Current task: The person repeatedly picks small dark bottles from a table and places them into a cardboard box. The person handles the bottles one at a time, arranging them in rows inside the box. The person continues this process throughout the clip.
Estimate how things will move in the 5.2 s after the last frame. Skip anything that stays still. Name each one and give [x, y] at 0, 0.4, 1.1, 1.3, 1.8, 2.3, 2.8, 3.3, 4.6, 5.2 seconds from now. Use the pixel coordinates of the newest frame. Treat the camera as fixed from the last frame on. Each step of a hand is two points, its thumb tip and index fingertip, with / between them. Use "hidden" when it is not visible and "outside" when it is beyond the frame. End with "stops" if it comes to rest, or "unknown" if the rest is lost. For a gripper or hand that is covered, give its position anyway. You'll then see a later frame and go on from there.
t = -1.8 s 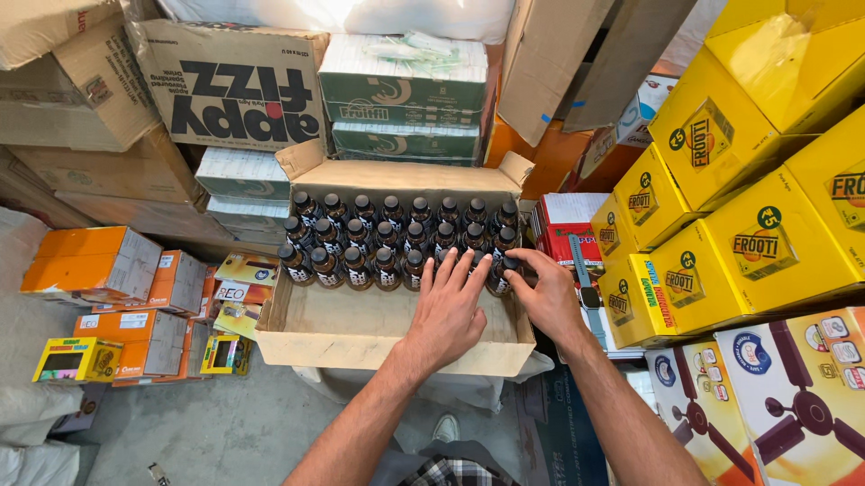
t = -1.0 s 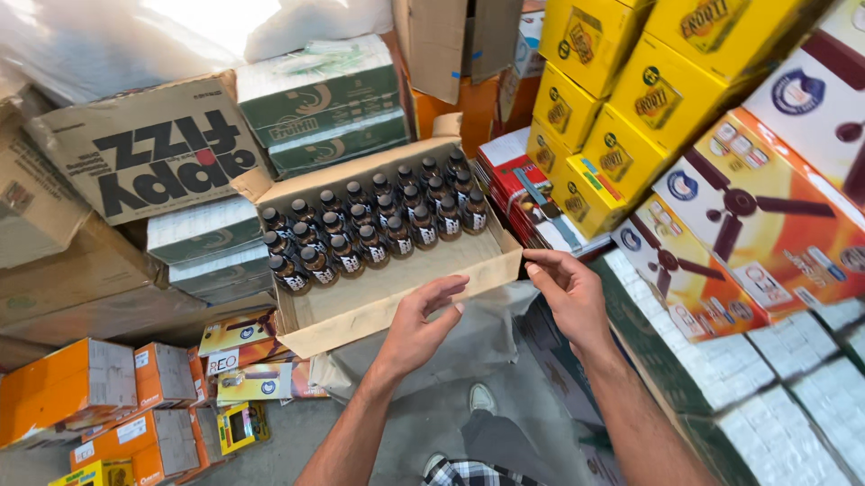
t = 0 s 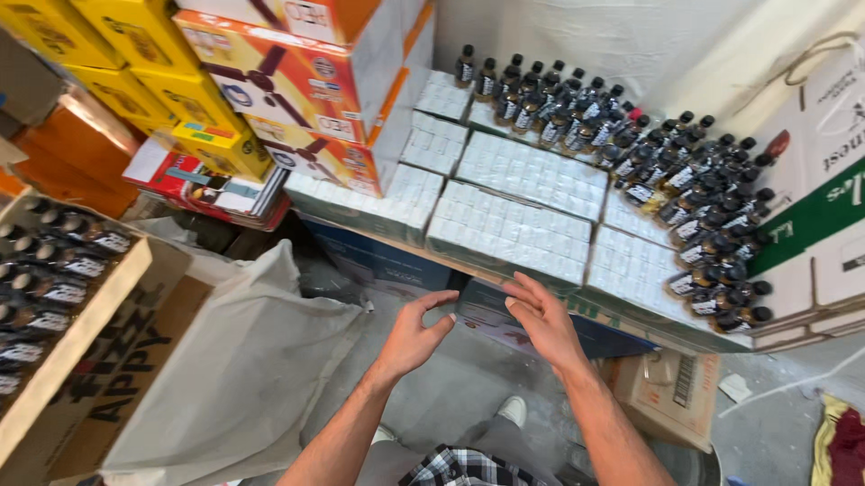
small dark Appy Fizz bottle: [691, 282] [691, 282] [695, 277] [681, 274] [653, 235] [603, 208] [492, 228] [264, 312] outside outside
left hand: [450, 318]/[458, 294] [614, 304]/[615, 282] [669, 277]/[673, 260] [666, 261]/[675, 243] [656, 229]/[650, 214] [611, 218]/[597, 195] [508, 245]/[481, 224] [271, 340]/[245, 315] outside outside
right hand: [510, 302]/[515, 274] [655, 299]/[655, 276] [709, 269]/[721, 251] [693, 262]/[692, 247] [683, 200]/[687, 192] [621, 212]/[617, 190] [505, 240]/[492, 209] [280, 330]/[263, 285] outside outside

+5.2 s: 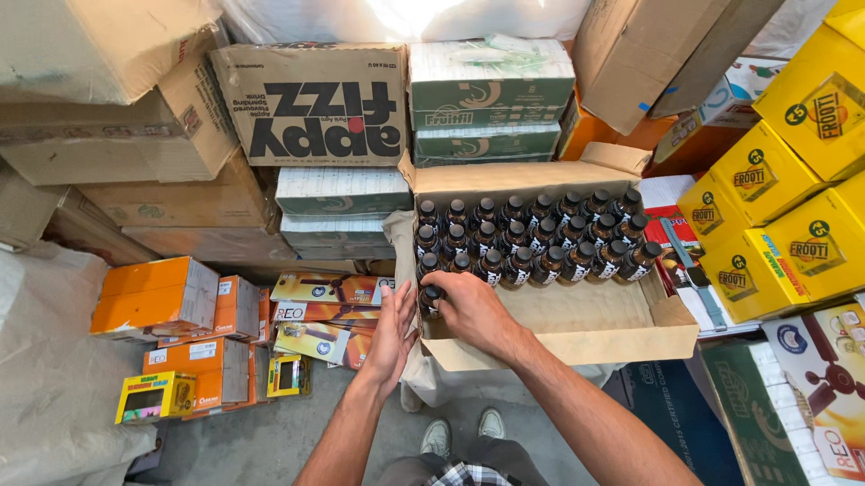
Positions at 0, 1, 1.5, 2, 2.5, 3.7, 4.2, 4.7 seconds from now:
left hand: [382, 283]/[408, 277] outside/[672, 439] outside outside outside outside outside outside
right hand: [437, 304]/[422, 281] outside/[711, 471] outside outside outside outside outside outside

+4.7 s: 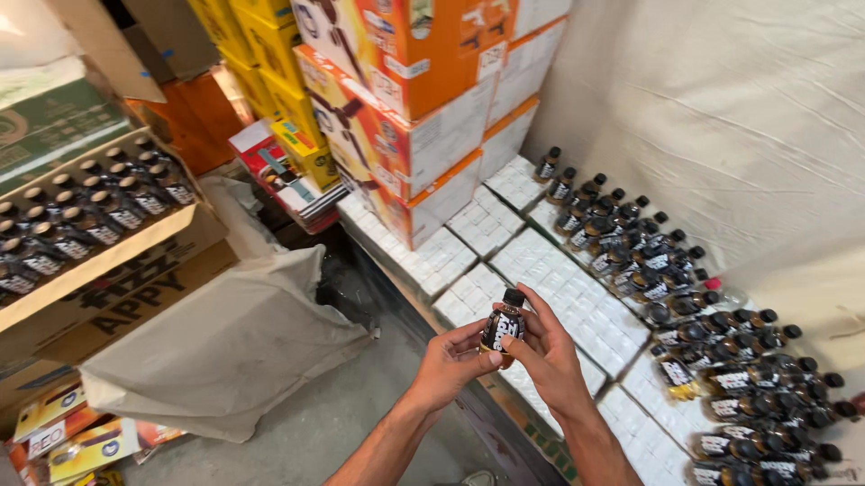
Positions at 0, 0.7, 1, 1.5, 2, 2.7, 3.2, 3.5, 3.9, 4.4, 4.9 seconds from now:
small dark Appy Fizz bottle: [504, 328] [222, 338] [142, 331] outside [21, 303] [17, 304] [18, 291] stops
left hand: [501, 355]/[503, 321] [143, 380]/[170, 341] [68, 373]/[81, 333] outside outside outside outside [25, 263]/[52, 252] [297, 307]/[312, 306] [478, 350]/[484, 357] [595, 340]/[599, 346]
right hand: [506, 337]/[517, 286] [124, 345]/[178, 297] [50, 306]/[59, 330] outside outside outside outside [102, 243]/[107, 239] [355, 338]/[349, 348] [577, 424]/[554, 432] [647, 390]/[650, 383]

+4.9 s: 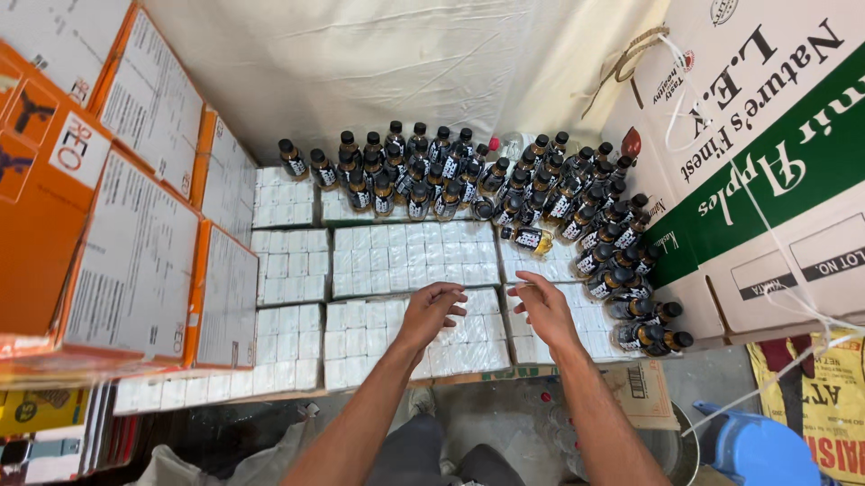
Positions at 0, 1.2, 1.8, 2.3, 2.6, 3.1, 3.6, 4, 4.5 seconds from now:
small dark Appy Fizz bottle: [484, 209] [487, 216] [459, 236] [319, 386] outside outside outside outside outside
left hand: [457, 292]/[464, 289] [481, 231]/[476, 207] [470, 242]/[445, 224] [331, 392]/[302, 359] outside outside outside outside outside
right hand: [519, 287]/[516, 276] [485, 215]/[482, 203] [468, 228]/[454, 208] [320, 342]/[301, 364] outside outside outside outside outside

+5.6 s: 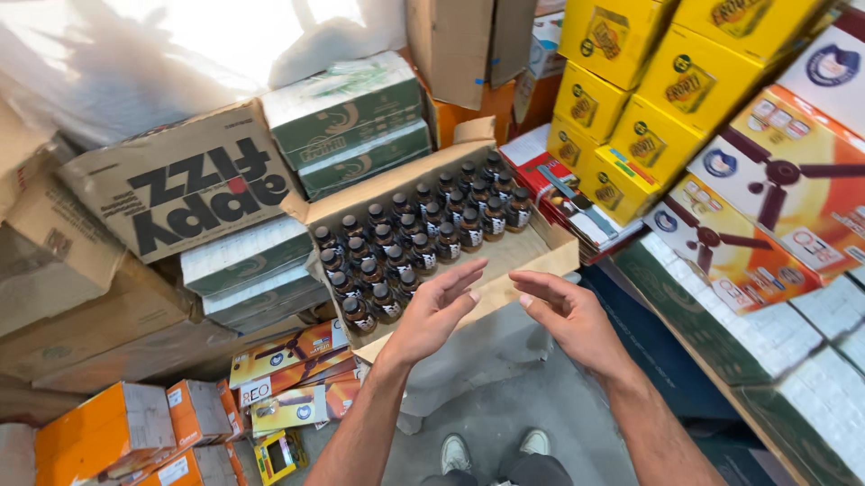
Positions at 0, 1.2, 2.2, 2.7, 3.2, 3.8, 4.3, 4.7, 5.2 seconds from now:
small dark Appy Fizz bottle: hidden outside outside outside outside outside [839, 366] [649, 340] [500, 277]
left hand: [477, 298]/[486, 262] outside outside outside outside outside [852, 384]/[820, 350] [654, 364]/[637, 326] [484, 309]/[478, 270]
right hand: [522, 302]/[513, 274] outside outside outside outside outside outside/[862, 334] [674, 325]/[654, 310] [502, 270]/[497, 245]

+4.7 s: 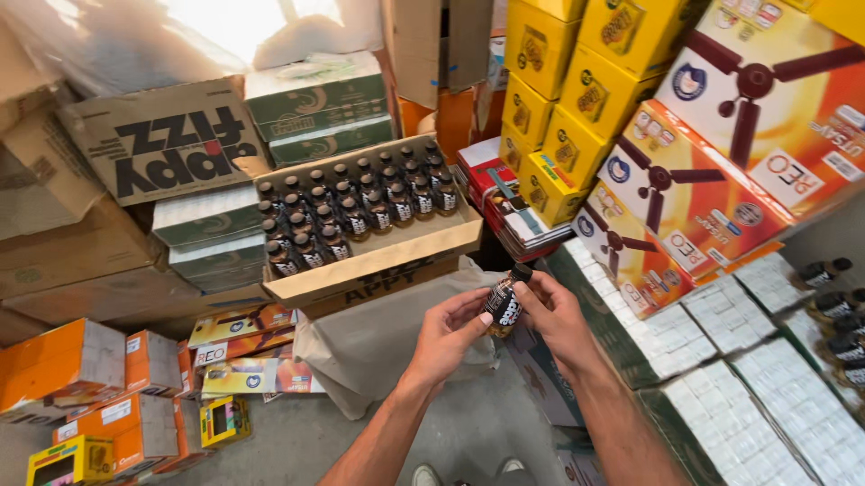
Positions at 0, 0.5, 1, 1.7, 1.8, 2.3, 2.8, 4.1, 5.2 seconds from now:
small dark Appy Fizz bottle: [504, 304] [374, 227] [352, 232] [352, 233] [351, 232] [357, 237] [357, 237] hidden hidden
left hand: [494, 317]/[489, 287] [358, 254]/[362, 222] [329, 238]/[325, 226] [325, 240]/[326, 226] [325, 239]/[326, 225] [323, 243]/[317, 209] [384, 250]/[384, 223] outside outside
right hand: [517, 287]/[510, 277] [368, 216]/[371, 197] [348, 231]/[345, 218] [349, 234]/[347, 221] [348, 234]/[347, 221] [356, 226]/[346, 205] [428, 272]/[425, 258] outside outside

